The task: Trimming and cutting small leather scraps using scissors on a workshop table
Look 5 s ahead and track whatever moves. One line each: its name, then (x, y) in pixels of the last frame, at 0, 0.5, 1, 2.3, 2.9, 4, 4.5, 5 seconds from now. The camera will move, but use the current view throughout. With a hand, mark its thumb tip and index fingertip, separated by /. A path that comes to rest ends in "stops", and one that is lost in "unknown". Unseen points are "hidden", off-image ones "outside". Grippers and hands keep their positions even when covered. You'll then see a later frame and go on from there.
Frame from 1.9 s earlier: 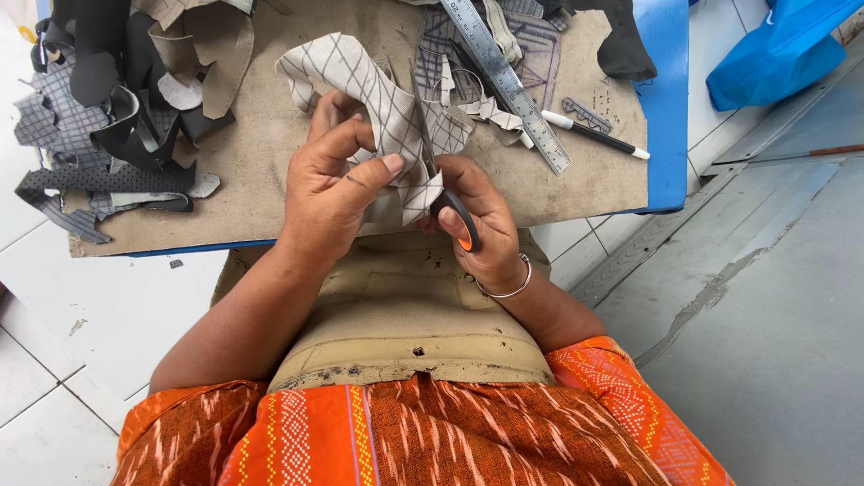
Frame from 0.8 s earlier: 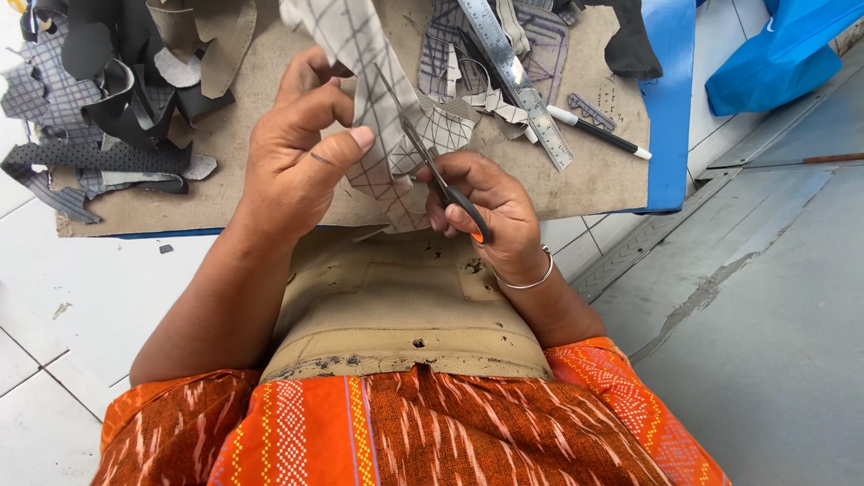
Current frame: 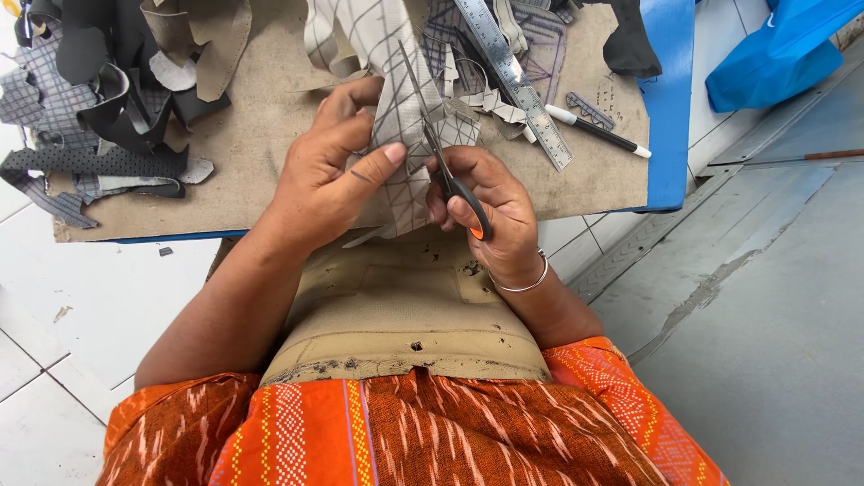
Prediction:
black and orange scissors: (441, 165) (436, 175) (430, 172) (439, 158) (436, 147) (510, 60) (447, 110) (424, 121)
white grid-patterned leather scrap: (398, 97) (388, 102) (389, 95) (388, 81) (381, 77) (450, 37) outside (383, 31)
left hand: (398, 151)/(387, 162) (386, 135)/(384, 130) (393, 134)/(389, 142) (370, 113)/(375, 107) (359, 81)/(368, 94) (405, 159)/(404, 26) (368, 55)/outside (368, 64)/(356, 20)
right hand: (453, 203)/(435, 165) (455, 211)/(431, 177) (443, 208)/(426, 166) (448, 192)/(431, 156) (445, 187)/(431, 152) (515, 70)/(491, 49) (464, 146)/(432, 111) (442, 155)/(415, 126)

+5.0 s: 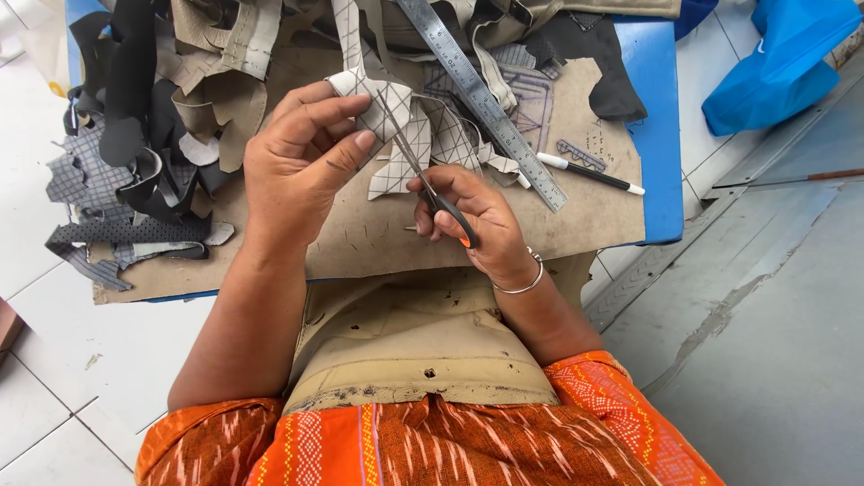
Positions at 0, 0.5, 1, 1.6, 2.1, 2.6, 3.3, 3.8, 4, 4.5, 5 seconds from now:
left hand: (371, 138)/(359, 104) (375, 140)/(369, 123) (378, 141)/(366, 126) (384, 145)/(374, 131) (392, 155)/(380, 142) (393, 166)/(388, 148) (382, 171)/(363, 90) (365, 143)/(341, 86) (381, 155)/(329, 80) (390, 167)/(343, 86) (390, 165)/(365, 147)
right hand: (440, 214)/(416, 186) (424, 215)/(401, 185) (424, 212)/(400, 183) (423, 211)/(399, 182) (425, 213)/(402, 183) (433, 216)/(412, 185) (437, 219)/(420, 191) (427, 223)/(413, 194) (428, 227)/(414, 194) (433, 224)/(417, 195) (433, 220)/(420, 188)

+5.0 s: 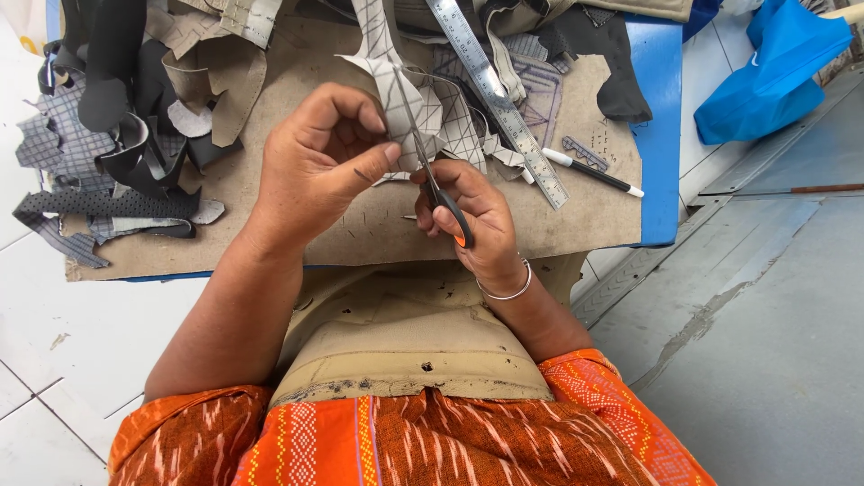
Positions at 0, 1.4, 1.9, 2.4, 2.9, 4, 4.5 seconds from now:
black and orange scissors: (429, 180) (432, 182) (422, 196) (423, 191) stops
white grid-patterned leather scrap: (400, 97) (409, 104) (404, 111) (386, 106) (371, 95) (384, 98) (384, 100)
left hand: (397, 151)/(372, 130) (411, 172)/(410, 155) (353, 100)/(355, 40) (359, 109)/(335, 70) (323, 86)/(300, 57) (382, 124)/(343, 79) (385, 134)/(349, 74)
right hand: (438, 211)/(425, 177) (440, 211)/(426, 179) (433, 231)/(421, 190) (435, 221)/(417, 189) (436, 226)/(421, 188) (433, 218)/(410, 185) (430, 217)/(409, 183)

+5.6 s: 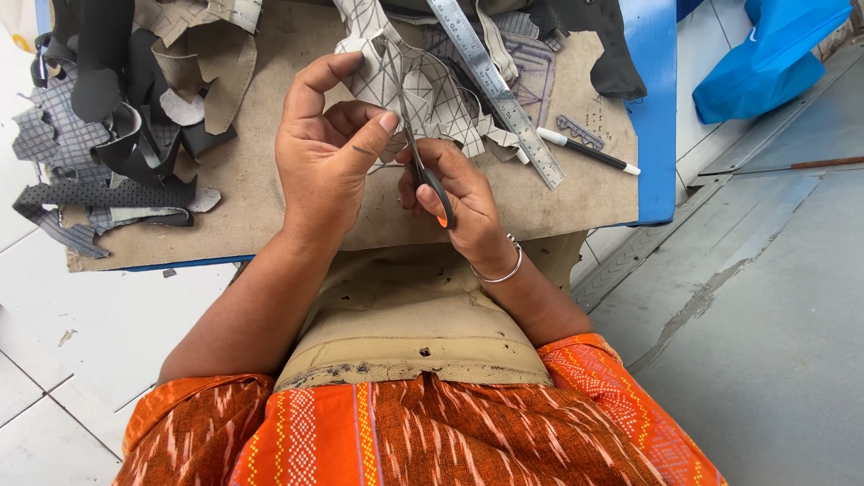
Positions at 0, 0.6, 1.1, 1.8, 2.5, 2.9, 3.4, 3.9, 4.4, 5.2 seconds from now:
black and orange scissors: (416, 158) (421, 156) (416, 161) (406, 185) (404, 193) (399, 195) (406, 190) (407, 193) (402, 184) (408, 190)
white grid-patterned leather scrap: (382, 78) (390, 75) (376, 80) (367, 96) (359, 105) (352, 107) (347, 108) (351, 96) (334, 78) (347, 86)
left hand: (392, 119)/(357, 66) (400, 128)/(368, 73) (385, 137)/(351, 53) (362, 165)/(358, 69) (377, 189)/(350, 39) (378, 199)/(351, 45) (373, 194)/(353, 58) (353, 140)/(324, 49) (344, 139)/(313, 40) (365, 159)/(346, 57)
right hand: (421, 188)/(406, 160) (424, 185)/(406, 155) (425, 192)/(410, 162) (420, 216)/(398, 185) (421, 226)/(398, 196) (418, 229)/(398, 195) (418, 221)/(404, 189) (408, 217)/(400, 181) (419, 210)/(395, 193) (417, 214)/(398, 190)

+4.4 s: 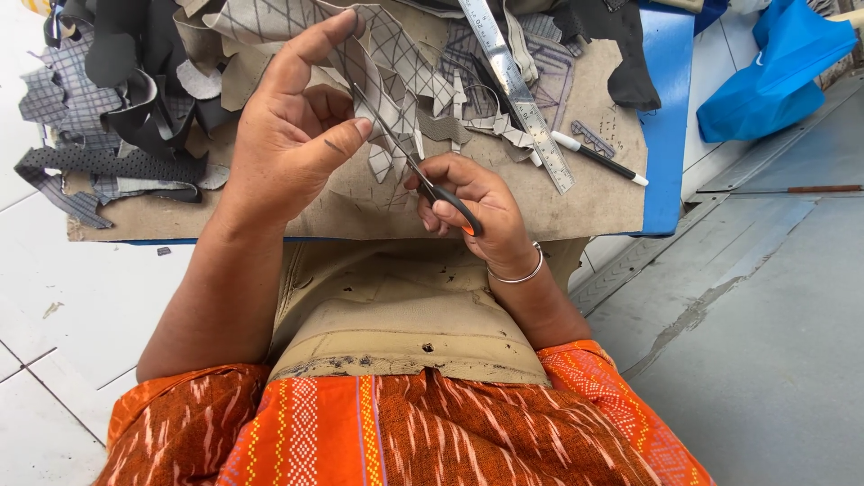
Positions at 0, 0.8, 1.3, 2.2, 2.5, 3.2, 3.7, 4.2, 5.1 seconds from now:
black and orange scissors: (421, 175) (426, 182) (452, 168) (472, 171) (458, 174) (453, 177) (455, 160) (516, 112) (486, 160)
white grid-patterned leather scrap: (365, 61) (377, 70) (401, 42) (425, 48) (411, 42) (395, 59) (370, 56) (438, 69) (353, 18)
left hand: (368, 124)/(347, 20) (389, 146)/(379, 40) (437, 129)/(406, 12) (456, 144)/(433, 20) (434, 148)/(415, 12) (430, 130)/outside (333, 37)/outside (356, 148)/(346, 43) (342, 27)/outside
right hand: (438, 203)/(412, 185) (434, 206)/(414, 182) (456, 196)/(439, 156) (475, 195)/(463, 149) (463, 202)/(446, 163) (451, 201)/(439, 167) (460, 196)/(451, 157) (504, 141)/(504, 109) (503, 206)/(461, 160)

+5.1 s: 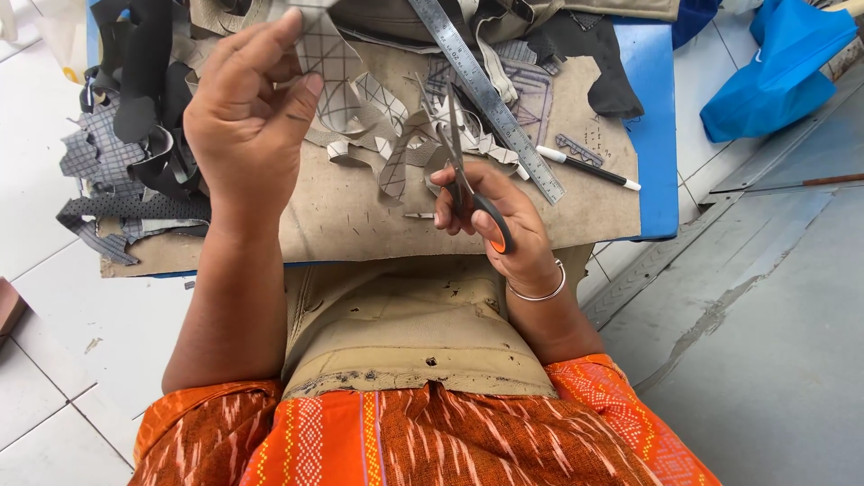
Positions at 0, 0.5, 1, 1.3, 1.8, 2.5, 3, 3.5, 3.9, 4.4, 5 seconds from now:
black and orange scissors: (460, 178) (431, 196) (450, 194) (438, 198) (439, 192) (436, 189) (438, 188) (441, 185) (445, 184) (446, 185) (476, 205)
white grid-patterned leather scrap: (328, 68) (361, 69) (354, 65) (370, 78) (395, 94) (399, 97) (402, 102) (410, 103) (417, 108) (413, 109) (411, 130)
left hand: (320, 76)/(288, 21) (367, 118)/(336, 45) (362, 125)/(335, 55) (372, 141)/(351, 62) (394, 160)/(380, 71) (408, 160)/(384, 77) (420, 166)/(378, 68) (421, 175)/(388, 78) (424, 186)/(400, 88) (420, 192)/(407, 102) (414, 175)/(383, 64)
right hand: (477, 219)/(441, 180) (439, 226)/(416, 191) (461, 229)/(434, 185) (453, 233)/(424, 196) (455, 230)/(425, 187) (447, 225)/(420, 191) (447, 225)/(425, 188) (446, 224)/(430, 185) (449, 221)/(434, 185) (450, 219)/(434, 181) (489, 233)/(459, 202)

